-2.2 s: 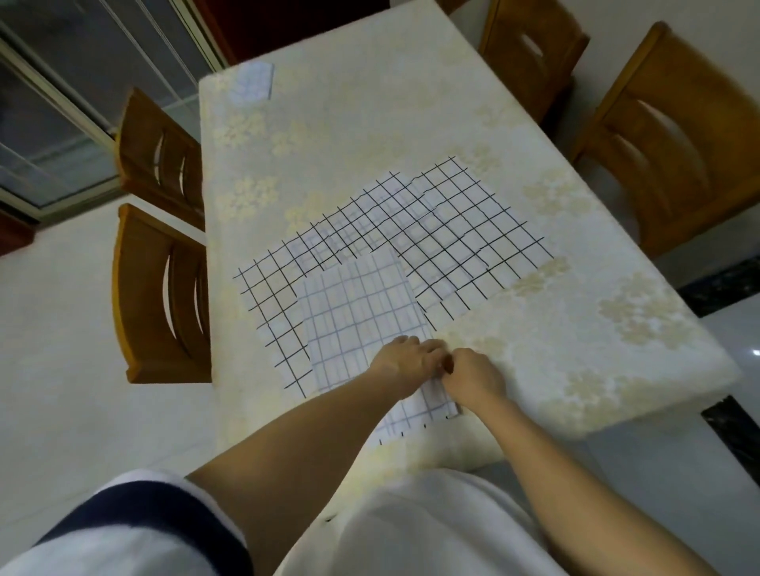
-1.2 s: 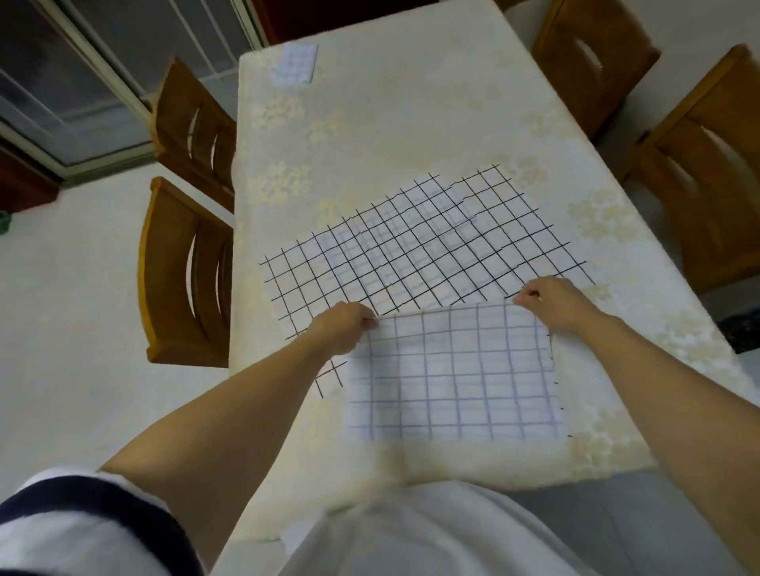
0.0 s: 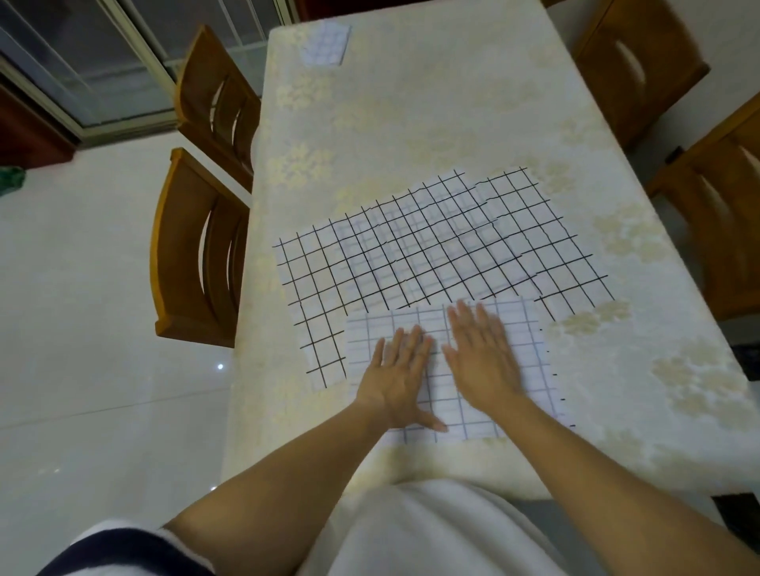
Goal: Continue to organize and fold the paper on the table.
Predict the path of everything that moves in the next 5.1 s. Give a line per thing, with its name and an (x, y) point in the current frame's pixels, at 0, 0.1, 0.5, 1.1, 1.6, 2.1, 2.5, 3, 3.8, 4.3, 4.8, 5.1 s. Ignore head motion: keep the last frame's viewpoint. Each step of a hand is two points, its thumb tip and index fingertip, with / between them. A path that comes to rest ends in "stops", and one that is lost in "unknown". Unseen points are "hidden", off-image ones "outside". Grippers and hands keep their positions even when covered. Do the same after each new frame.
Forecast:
folded white grid-patterned paper: (451, 371) (449, 369) (450, 368) (452, 370) (452, 366) (419, 373) (401, 372) stops
left hand: (446, 426)/(426, 335) (443, 433)/(430, 345) (447, 414)/(430, 341) (455, 390)/(442, 323) (455, 401)/(438, 312) (400, 378)/(385, 332) (358, 377)/(357, 348) (393, 380)/(394, 338) (404, 376)/(382, 310) (387, 392)/(366, 311) (419, 414)/(420, 339) (400, 432)/(393, 337)
right hand: (447, 344)/(456, 311) (439, 369)/(447, 336) (526, 356)/(558, 333) (536, 344)/(557, 362) (518, 330)/(533, 344) (417, 328)/(435, 338) (359, 366)/(369, 362) (415, 360)/(422, 329) (408, 347)/(410, 308) (432, 361)/(437, 304) (444, 397)/(435, 339) (452, 429)/(436, 336)

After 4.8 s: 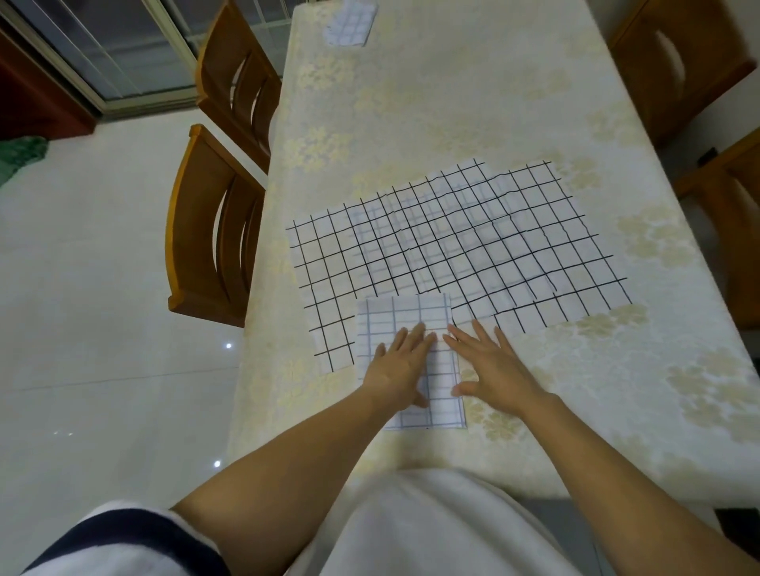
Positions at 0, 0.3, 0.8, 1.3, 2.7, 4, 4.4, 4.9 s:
folded white grid-patterned paper: (410, 361) (410, 361) (410, 361) (410, 361) (410, 361) (444, 389) (448, 379) (439, 371)
left hand: (423, 405)/(429, 330) (403, 421)/(402, 326) (410, 362)/(403, 301) (408, 367)/(388, 292) (396, 410)/(390, 345) (415, 319)/(408, 322) (395, 334)/(389, 335) (369, 326)/(367, 307)
right hand: (449, 390)/(444, 331) (456, 422)/(445, 328) (423, 335)/(414, 298) (406, 345)/(418, 290) (425, 403)/(422, 338) (480, 349)/(482, 348) (477, 326)/(478, 325) (485, 320)/(491, 315)

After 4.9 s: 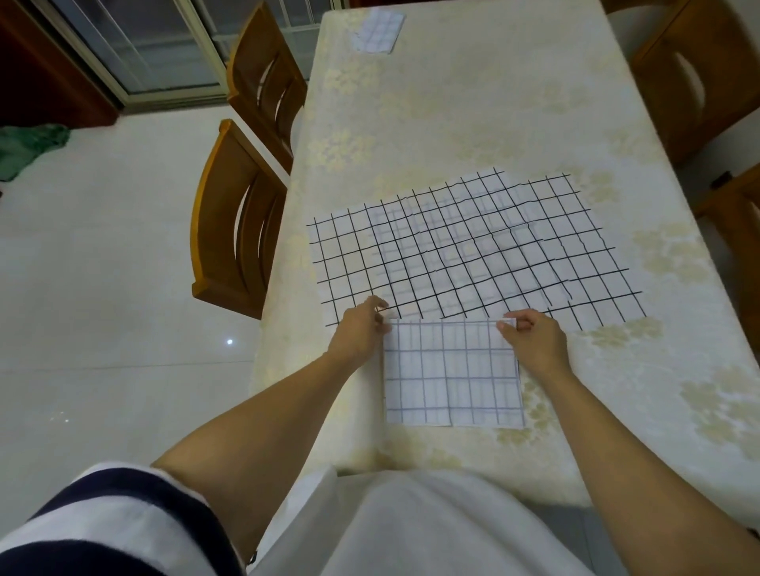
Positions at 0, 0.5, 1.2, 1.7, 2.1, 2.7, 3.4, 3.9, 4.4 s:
folded white grid-patterned paper: (452, 373) (449, 373) (448, 373) (452, 373) (452, 373) (450, 371) (444, 370) (415, 372) (413, 375)
left hand: (385, 324)/(384, 306) (423, 416)/(421, 331) (413, 416)/(419, 332) (396, 424)/(391, 330) (395, 431)/(380, 338) (442, 388)/(432, 315) (441, 416)/(433, 320) (403, 376)/(388, 329) (378, 372)/(371, 335)
right hand: (501, 324)/(507, 320) (439, 373)/(457, 337) (450, 362)/(465, 327) (481, 353)/(502, 317) (475, 351)/(501, 320) (495, 341)/(506, 342) (467, 353)/(482, 366) (410, 347)/(425, 357) (414, 397)/(410, 350)

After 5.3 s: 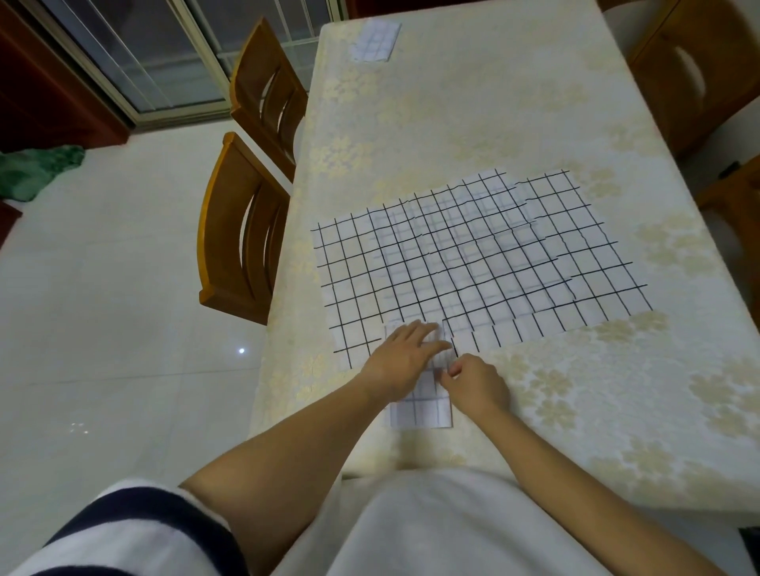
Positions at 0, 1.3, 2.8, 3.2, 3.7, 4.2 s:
folded white grid-patterned paper: (419, 375) (451, 385) stops
left hand: (412, 364)/(446, 338) (409, 354)/(407, 357) (432, 390)/(431, 351) (404, 406)/(395, 355) (425, 402)/(426, 357) (405, 413)/(402, 357)
right hand: (441, 370)/(450, 378) (472, 356)/(477, 350) (434, 387)/(435, 352) (472, 386)/(481, 349) (435, 394)/(444, 355) (475, 375)/(499, 344)

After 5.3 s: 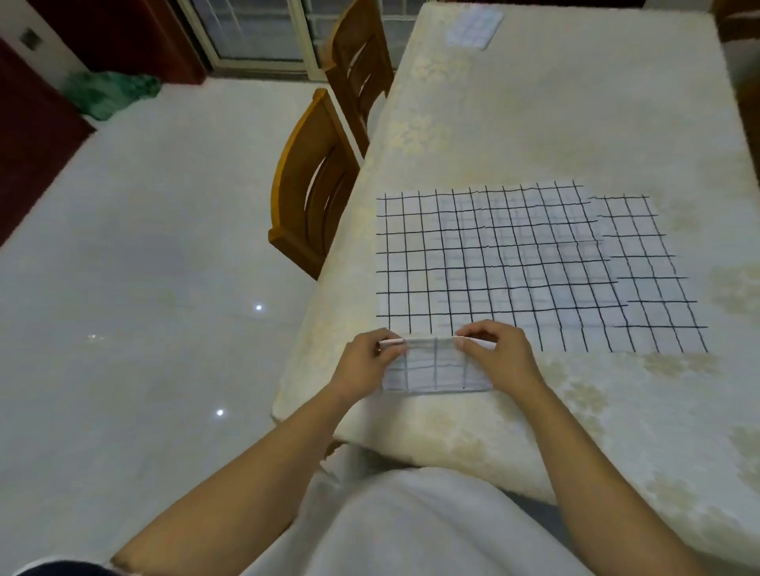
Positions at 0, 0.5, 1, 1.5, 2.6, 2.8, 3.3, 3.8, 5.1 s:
folded white grid-patterned paper: (438, 363) (269, 337) (114, 319) (75, 248) (173, 6) (180, 8) outside outside outside
left hand: (404, 345)/(403, 351) (210, 320)/(229, 323) (66, 327)/(84, 317) (28, 254)/(39, 245) outside/(159, 2) outside/(172, 4) outside outside outside
right hand: (459, 341)/(459, 338) (304, 304)/(306, 320) (134, 303)/(150, 293) (102, 227)/(102, 225) outside outside outside outside outside

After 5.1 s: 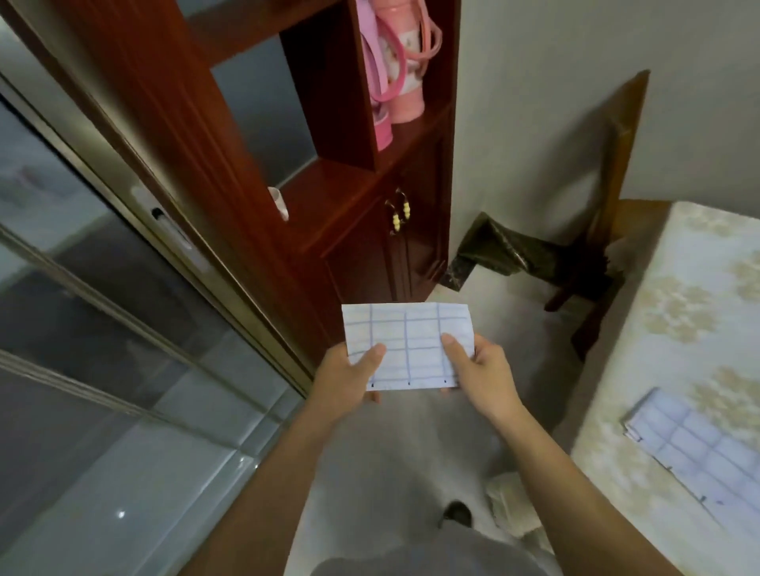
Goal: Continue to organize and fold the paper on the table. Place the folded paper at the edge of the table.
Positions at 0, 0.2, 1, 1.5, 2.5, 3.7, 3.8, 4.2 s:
folded white grid-patterned paper: (407, 346) (444, 296) (630, 246) (730, 341) outside stops
left hand: (382, 345)/(386, 341) (420, 297)/(424, 293) (600, 220)/(611, 221) (699, 294)/(701, 300) outside (738, 440)/(755, 456) (699, 480)/(708, 495) outside
right hand: (446, 337)/(438, 341) (482, 285)/(476, 285) (654, 270)/(650, 276) (758, 385)/(750, 385) outside (748, 471)/outside (714, 520)/(726, 541) outside

